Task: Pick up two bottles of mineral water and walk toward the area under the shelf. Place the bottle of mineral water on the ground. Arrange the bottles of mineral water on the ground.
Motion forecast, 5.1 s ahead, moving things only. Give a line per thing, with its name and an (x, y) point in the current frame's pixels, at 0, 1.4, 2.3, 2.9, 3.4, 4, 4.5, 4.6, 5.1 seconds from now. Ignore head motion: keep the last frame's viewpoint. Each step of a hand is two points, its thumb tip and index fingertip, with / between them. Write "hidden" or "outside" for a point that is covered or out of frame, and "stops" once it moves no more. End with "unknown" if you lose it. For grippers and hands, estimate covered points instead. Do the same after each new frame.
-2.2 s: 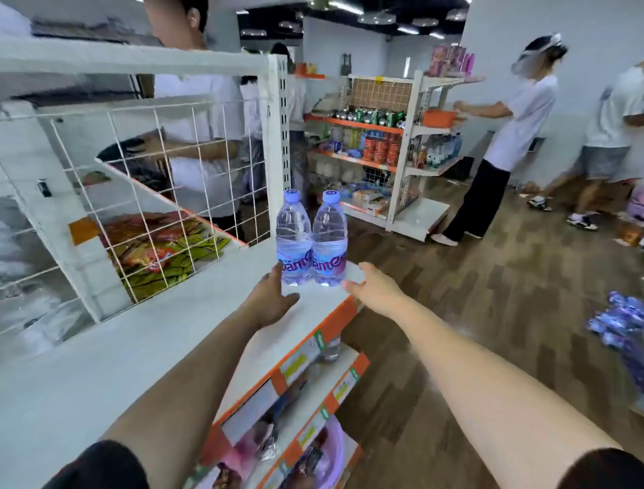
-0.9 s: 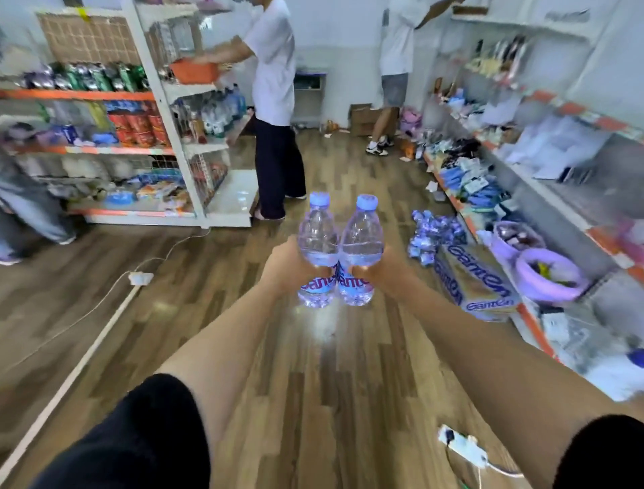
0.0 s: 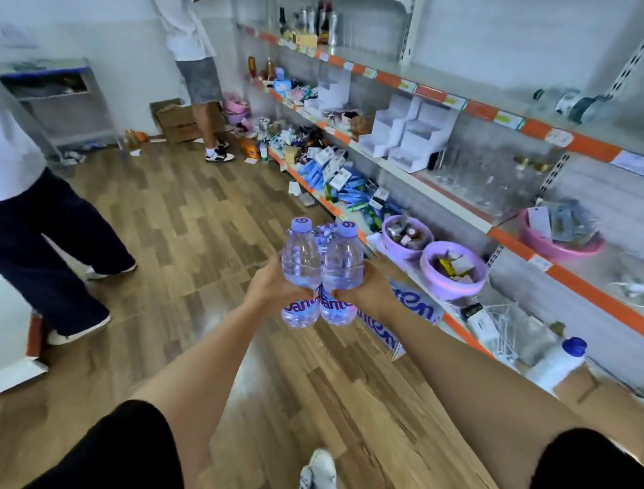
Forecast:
Ganten water bottle: (301, 274) (331, 238) (341, 292) stops
Ganten water bottle: (342, 274) (339, 247) (346, 301) (347, 301) stops
left hand: (319, 294)/(297, 259) (331, 250)/(331, 244) (337, 303)/(341, 292) (336, 301)/(341, 294) (332, 295)/(342, 289) (334, 260)/(339, 254) (341, 253)/(348, 249) (345, 253)/(352, 249) (359, 260)/(366, 256)
right hand: (333, 288)/(341, 282) (333, 255)/(347, 256) (341, 308)/(355, 305) (344, 310)/(355, 306) (339, 312)/(353, 319) (323, 285)/(328, 285) (345, 263)/(357, 259) (350, 265)/(362, 262) (361, 263)/(367, 264)

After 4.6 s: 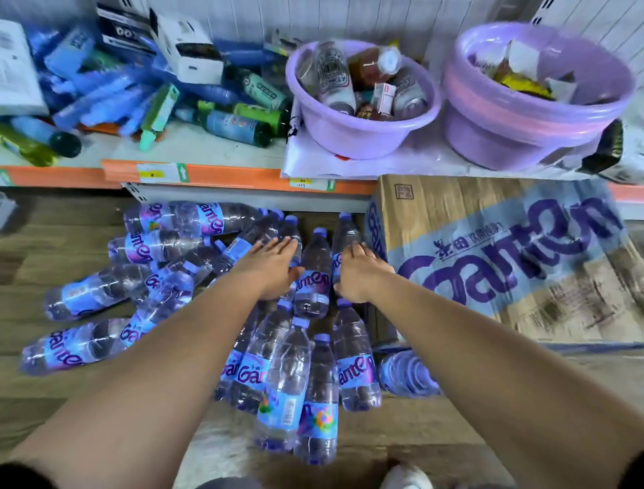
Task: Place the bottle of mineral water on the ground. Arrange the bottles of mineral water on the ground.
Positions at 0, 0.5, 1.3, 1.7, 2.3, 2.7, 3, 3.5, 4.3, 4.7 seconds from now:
Ganten water bottle: (314, 275) (314, 275) (311, 285) (315, 265) (318, 220) (317, 223) (318, 221) (318, 228) stops
Ganten water bottle: (345, 240) (347, 266) (345, 266) (347, 247) (348, 225) (346, 222) (347, 224) (346, 228) (342, 233) (346, 219)
Ganten water bottle: (289, 242) (289, 242) (289, 242) (289, 242) (289, 242) (289, 242) (289, 242) (289, 242) (289, 242) (283, 264)
left hand: (301, 265)/(295, 234) (316, 239)/(314, 215) (319, 237)/(311, 238) (330, 223)/(317, 219) (331, 197)/(325, 178) (330, 197)/(321, 179) (334, 198)/(324, 179) (330, 194)/(327, 176) (300, 200)/(295, 195) (292, 231)/(280, 226)
right hand: (341, 282)/(349, 241) (325, 241)/(329, 228) (327, 225)/(345, 202) (337, 220)/(344, 200) (353, 198)/(350, 181) (355, 196)/(350, 181) (355, 196)/(350, 182) (362, 197)/(353, 188) (343, 211)/(341, 200) (320, 268)/(328, 266)

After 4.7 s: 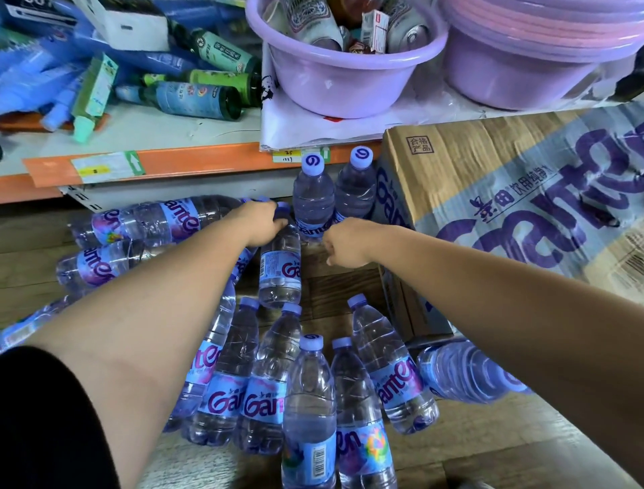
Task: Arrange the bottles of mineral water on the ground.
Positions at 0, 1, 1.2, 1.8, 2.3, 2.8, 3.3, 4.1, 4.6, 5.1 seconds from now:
Ganten water bottle: (280, 260) (280, 256) (268, 251) (301, 243) (316, 244) (325, 243) (324, 245) (323, 236) stops
Ganten water bottle: (391, 366) (392, 368) (394, 371) (374, 321) (364, 239) (366, 239) (367, 239) (370, 226) stops
Ganten water bottle: (206, 353) (206, 353) (206, 353) (206, 353) (206, 353) (206, 353) (206, 353) (206, 353) (206, 353) (246, 323)
Ganten water bottle: (270, 381) (270, 381) (270, 381) (270, 381) (270, 381) (270, 381) (270, 381) (270, 381) (270, 381) (312, 398)
left hand: (284, 218)/(269, 215) (293, 208)/(278, 198) (274, 206)/(260, 199) (309, 219)/(301, 202) (327, 215)/(320, 194) (336, 216)/(326, 194) (320, 223)/(322, 198) (279, 240)/(275, 241) (282, 288)/(281, 269) (288, 275)/(266, 265)
right hand: (327, 258)/(336, 254) (339, 316)/(354, 301) (352, 313)/(363, 308) (339, 265)/(352, 268) (359, 205)/(366, 192) (363, 200)/(367, 195) (369, 205)/(367, 192) (315, 248)/(322, 252) (321, 305)/(332, 301) (321, 338)/(316, 334)

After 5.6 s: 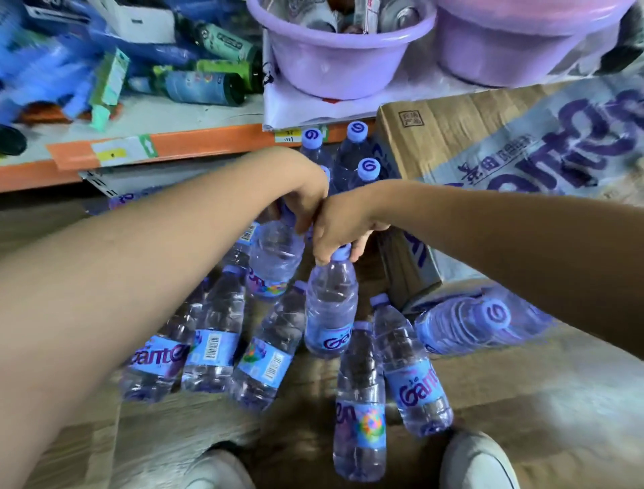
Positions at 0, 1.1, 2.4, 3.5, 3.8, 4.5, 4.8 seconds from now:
Ganten water bottle: (275, 252) (341, 241) (336, 261) (329, 241) stops
Ganten water bottle: (331, 300) (385, 232) (381, 257) (376, 228) stops
Ganten water bottle: (271, 349) (271, 349) (271, 349) (271, 349) (277, 353) (285, 343) (318, 309)
Ganten water bottle: (411, 367) (411, 367) (411, 367) (411, 367) (411, 367) (393, 388) (395, 356)
left hand: (298, 236)/(299, 226) (346, 222)/(332, 218) (330, 229)/(321, 207) (311, 285)/(295, 273) (310, 299)/(297, 293) (311, 307)/(302, 283) (319, 288)/(315, 263)
right hand: (316, 259)/(320, 259) (371, 230)/(377, 218) (373, 212)/(373, 197) (360, 254)/(363, 262) (363, 285)/(373, 289) (345, 321)/(348, 317) (371, 305)/(379, 302)

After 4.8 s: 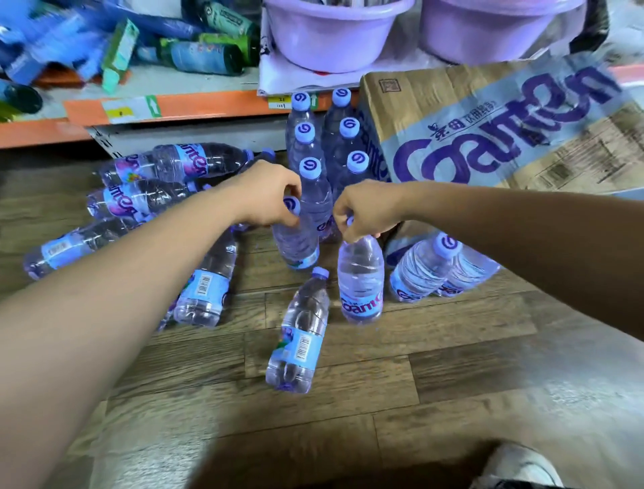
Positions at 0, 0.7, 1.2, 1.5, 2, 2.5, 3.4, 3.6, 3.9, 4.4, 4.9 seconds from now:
Ganten water bottle: (296, 235) (312, 242) (319, 238) (318, 238) (313, 240) (315, 238) (302, 222) stops
Ganten water bottle: (360, 274) (359, 237) (359, 236) (358, 236) (354, 237) (357, 235) (347, 218) stops
Ganten water bottle: (300, 332) (300, 332) (300, 332) (300, 332) (300, 332) (300, 332) (309, 344) (299, 355) (232, 327) (251, 216) (256, 199)
Ganten water bottle: (247, 184) (247, 184) (247, 184) (247, 184) (247, 184) (247, 184) (247, 184) (247, 184) (247, 184) (249, 183) (231, 175)
left hand: (299, 223)/(297, 203) (336, 202)/(311, 192) (331, 217)/(307, 204) (331, 215)/(308, 199) (330, 210)/(304, 200) (339, 206)/(305, 200) (240, 232)/(232, 229) (196, 216)/(190, 220) (132, 200)/(133, 202) (254, 166)/(241, 164) (256, 160)/(235, 145)
right hand: (344, 239)/(351, 236) (351, 212)/(351, 202) (353, 209)/(353, 200) (353, 209)/(350, 195) (351, 207)/(346, 196) (350, 213)/(351, 194) (326, 312)/(299, 303) (334, 332)/(302, 310) (223, 317)/(227, 292) (228, 206)/(224, 195) (243, 180)/(246, 172)

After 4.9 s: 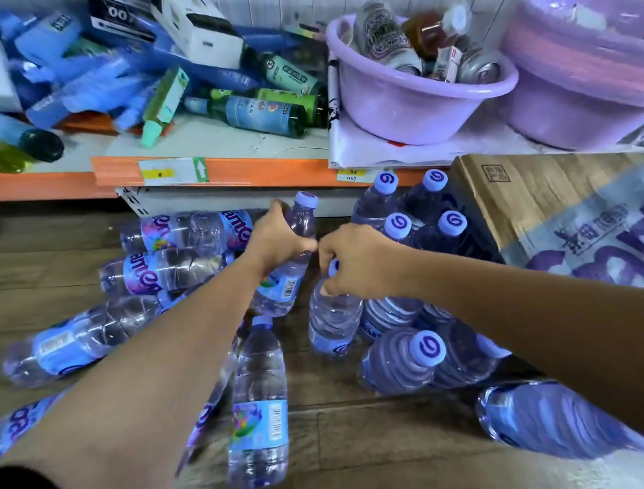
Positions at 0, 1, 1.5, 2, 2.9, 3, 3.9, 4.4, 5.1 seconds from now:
Ganten water bottle: (334, 311) (330, 224) (335, 199) (325, 206) stops
Ganten water bottle: (286, 257) (292, 253) (341, 259) (334, 247) stops
Ganten water bottle: (259, 403) (259, 403) (259, 403) (259, 403) (257, 411) (256, 410) (335, 373) (359, 351) (376, 328)
Ganten water bottle: (211, 403) (211, 403) (211, 403) (211, 403) (206, 419) (201, 427) (250, 381) (273, 395) (351, 386)
left hand: (321, 244)/(293, 219) (288, 226)/(294, 203) (336, 230)/(348, 210) (301, 251)/(297, 185) (235, 324)/(243, 322) (238, 326)/(238, 319) (231, 367)/(241, 344) (270, 356)/(282, 335) (341, 358)/(348, 331)
right hand: (321, 287)/(323, 273) (331, 186)/(321, 179) (340, 175)/(322, 170) (298, 184)/(308, 152) (258, 331)/(258, 335) (254, 329)/(260, 327) (314, 329)/(316, 313) (339, 278)/(334, 271) (357, 302)/(347, 275)

